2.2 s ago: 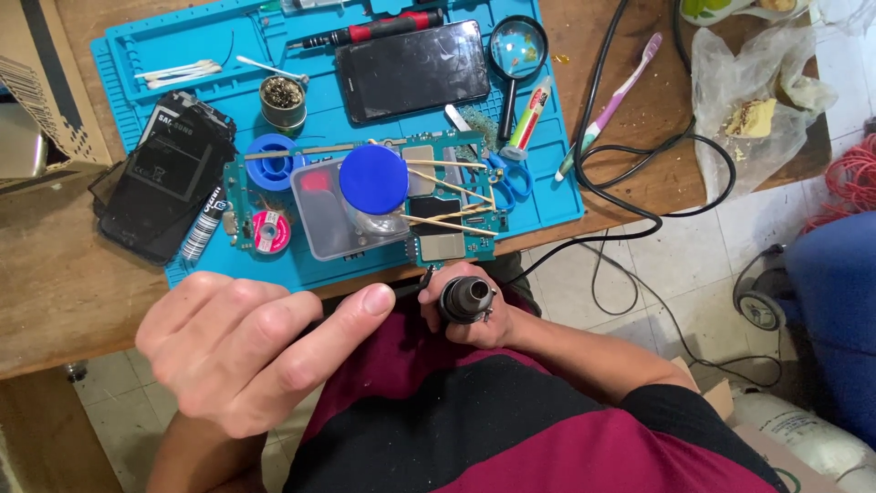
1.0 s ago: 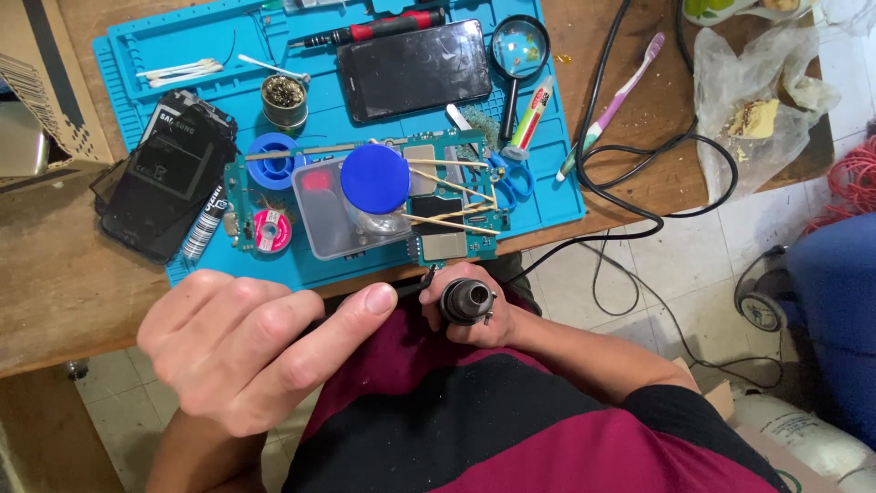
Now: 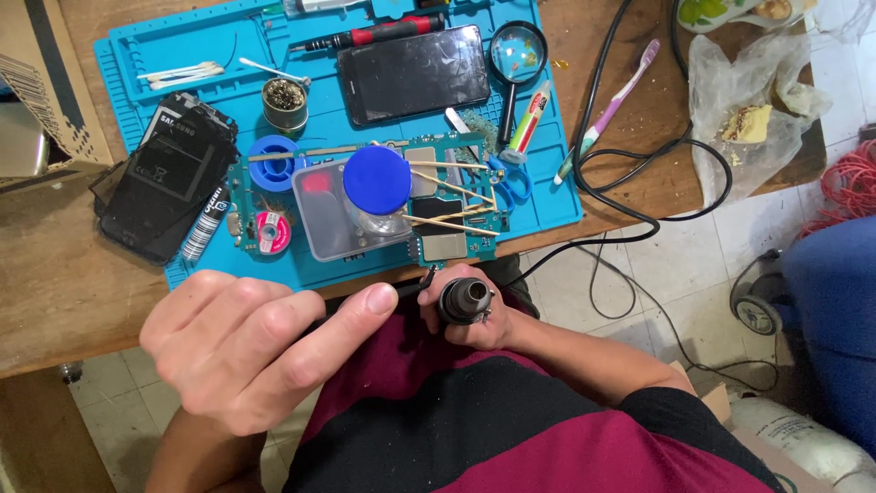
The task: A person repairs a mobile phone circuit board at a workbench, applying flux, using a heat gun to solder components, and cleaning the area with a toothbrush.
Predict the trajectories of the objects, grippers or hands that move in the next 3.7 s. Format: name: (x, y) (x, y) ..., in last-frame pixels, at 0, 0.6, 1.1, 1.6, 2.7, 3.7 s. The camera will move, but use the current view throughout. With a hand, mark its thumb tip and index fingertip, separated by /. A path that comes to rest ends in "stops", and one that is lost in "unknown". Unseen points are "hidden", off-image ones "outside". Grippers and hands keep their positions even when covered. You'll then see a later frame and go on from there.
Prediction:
black heat gun: (464, 300) (465, 300) (466, 302) (467, 301) (601, 223) (804, 133)
black tweezers: (404, 289) (404, 289) (404, 291) (386, 309) hidden hidden
left hand: (358, 304)/(379, 294) (362, 300)/(381, 295) (362, 304)/(379, 294) (339, 314)/(360, 312) (300, 288)/(285, 284) (521, 345)/(484, 341)
right hand: (449, 331)/(425, 302) (449, 332)/(426, 302) (447, 329)/(427, 302) (451, 332)/(424, 303) (564, 265)/(498, 290) (756, 216)/(699, 139)

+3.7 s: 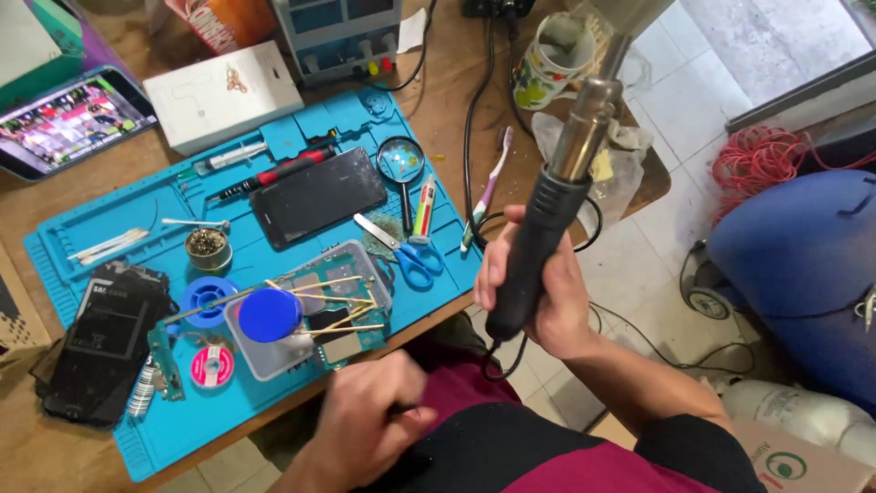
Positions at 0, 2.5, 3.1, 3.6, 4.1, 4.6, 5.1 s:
black heat gun: (554, 199) outside (443, 15) (443, 15) hidden hidden hidden
black tweezers: hidden hidden (476, 342) (450, 287) (430, 244) (384, 225) (384, 225)
blue-capped bottle with circuit board banded to it: (279, 323) (279, 323) (279, 323) (279, 323) (279, 323) (279, 323) (289, 306)
right hand: (552, 258)/(508, 211) outside/(461, 6) (510, 245)/(488, 225) (459, 351)/(472, 350) (428, 255)/(447, 252) (393, 308)/(404, 227) (357, 327)/(344, 232)

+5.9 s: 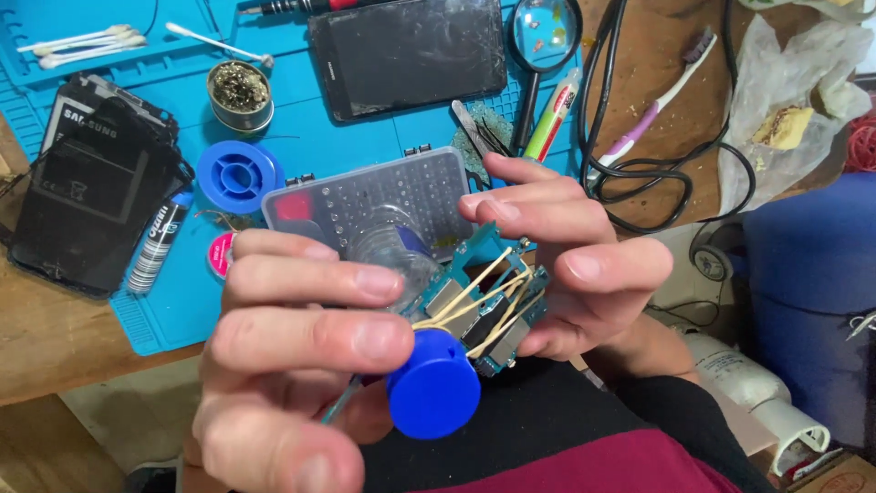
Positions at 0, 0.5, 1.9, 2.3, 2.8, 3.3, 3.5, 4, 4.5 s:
blue-capped bottle with circuit board banded to it: (427, 336) (435, 327) (398, 318) (400, 281) (357, 294) (361, 308) (364, 323) (360, 349) (366, 360)
left hand: (388, 409)/(339, 458) (390, 360)/(370, 406) (389, 328)/(362, 263) (382, 303)/(334, 221) (327, 297)/(303, 199) (341, 354)/(275, 228) (389, 403)/(241, 309) (387, 416)/(224, 372) (380, 437)/(223, 405)
right hand: (533, 349)/(571, 269) (531, 341)/(608, 288) (573, 386)/(583, 296) (615, 313)/(563, 187) (584, 310)/(521, 196) (596, 344)/(527, 210) (599, 338)/(536, 214) (511, 368)/(515, 217) (506, 374)/(509, 222)

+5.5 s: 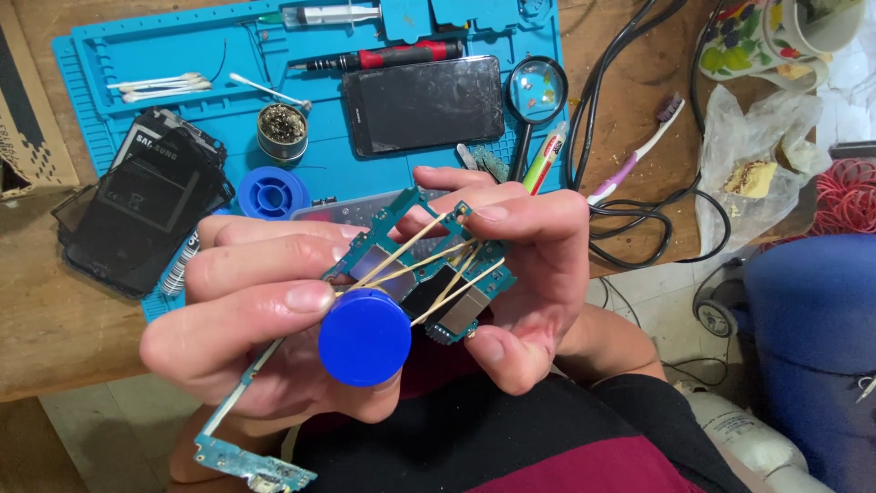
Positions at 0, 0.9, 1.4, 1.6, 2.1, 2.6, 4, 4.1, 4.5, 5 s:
blue-capped bottle with circuit board banded to it: (378, 318) (378, 316) (379, 319) (376, 329) (371, 377) (363, 391) (162, 363) (96, 405) (103, 415) (194, 418)
clear plastic bit case: (353, 214) (353, 214) (353, 214) (353, 214) (353, 214) (353, 214) (353, 214) (353, 214) (352, 269) (356, 267)
left hand: (385, 351)/(291, 305) (389, 357)/(294, 305) (387, 355)/(297, 307) (384, 368)/(292, 320) (320, 422)/(295, 398) (296, 456)/(323, 442) (205, 397)/(68, 377) (141, 438)/outside (127, 442)/(35, 408) (210, 455)/(158, 398)
right hand: (475, 334)/(486, 226) (477, 332)/(485, 232) (477, 332)/(485, 235) (475, 341)/(487, 244) (449, 381)/(468, 271) (441, 396)/(456, 296) (464, 273)/(460, 211) (484, 260)/(474, 242) (373, 312)/(353, 224) (386, 311)/(346, 222)

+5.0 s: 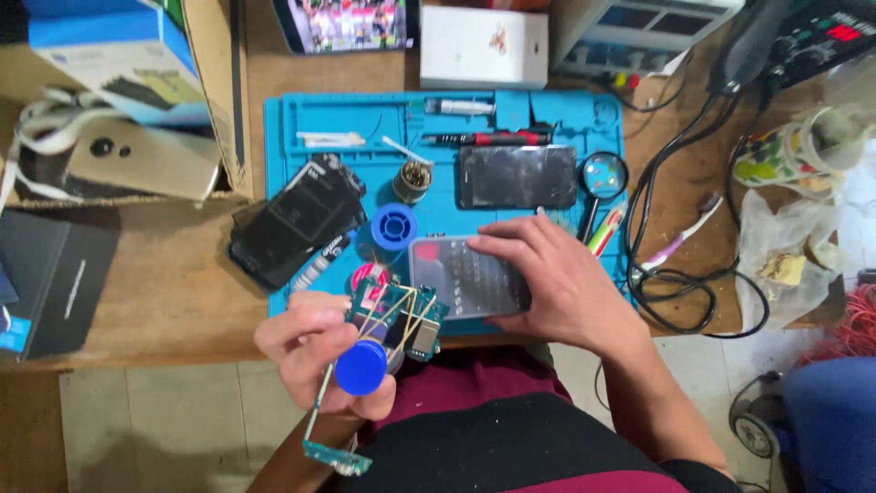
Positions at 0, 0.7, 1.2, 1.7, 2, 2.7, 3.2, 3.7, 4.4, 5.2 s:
blue-capped bottle with circuit board banded to it: (375, 348) (398, 350) (501, 370) (511, 351) (505, 349) (419, 339) (333, 365) (335, 430) (181, 433) (179, 351)
clear plastic bit case: (469, 277) (479, 265) (479, 265) (479, 265) (479, 265) (479, 265) (463, 267) (437, 256) (189, 317) (148, 309)
left hand: (384, 376)/(352, 330) (411, 370)/(362, 331) (507, 397)/(474, 353) (515, 382)/(489, 333) (510, 378)/(490, 314) (431, 372)/(406, 316) (363, 388)/(320, 335) (336, 452)/(348, 388) (173, 449)/(176, 434) (167, 371)/(175, 348)
right hand: (482, 319)/(477, 238) (542, 305)/(556, 222) (657, 302)/(643, 294) (578, 346)/(583, 328) (556, 360)/(576, 344) (600, 277)/(619, 261) (479, 310)/(469, 222) (434, 305)/(413, 215) (189, 340)/(60, 291) (152, 295)/(36, 314)

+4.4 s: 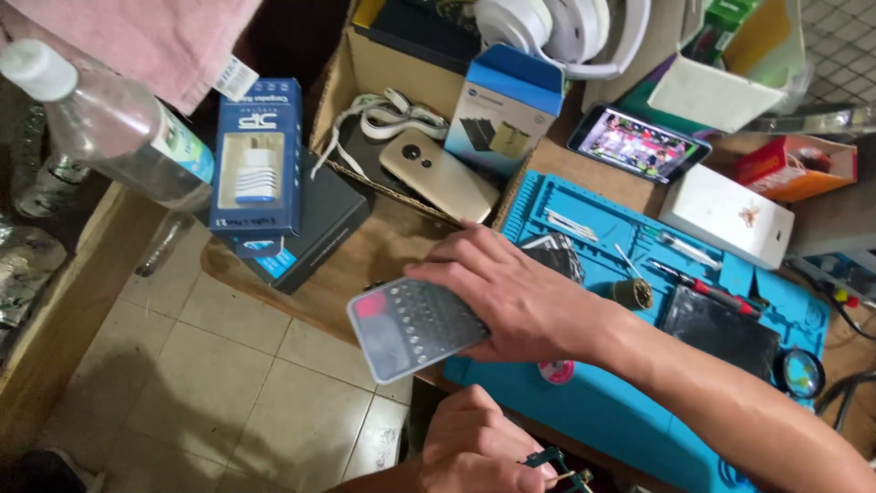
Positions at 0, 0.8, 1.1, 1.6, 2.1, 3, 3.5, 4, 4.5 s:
blue-capped bottle with circuit board banded to it: (554, 474) (535, 384) (553, 425) (672, 486) (748, 482) (726, 455) (743, 445) (744, 442) (722, 448)
clear plastic bit case: (422, 323) (365, 293) (368, 283) stops
syringe with green needle: (688, 251) (688, 251) (688, 251) (688, 251) (688, 251) (688, 251) (688, 251) (686, 254) outside
left hand: (538, 485)/(548, 472) (515, 396)/(531, 379) (516, 422)/(548, 410) outside/(684, 458) outside/(754, 451) outside/(726, 387) (753, 486)/(743, 380) (752, 492)/(738, 380) (731, 487)/(719, 401)
right hand: (455, 355)/(411, 270) (415, 293)/(352, 270) (510, 289)/(493, 249) (830, 456)/(826, 474) (872, 489)/outside (858, 429)/(874, 431) (759, 295)/(782, 277) (708, 271)/(744, 264) outside

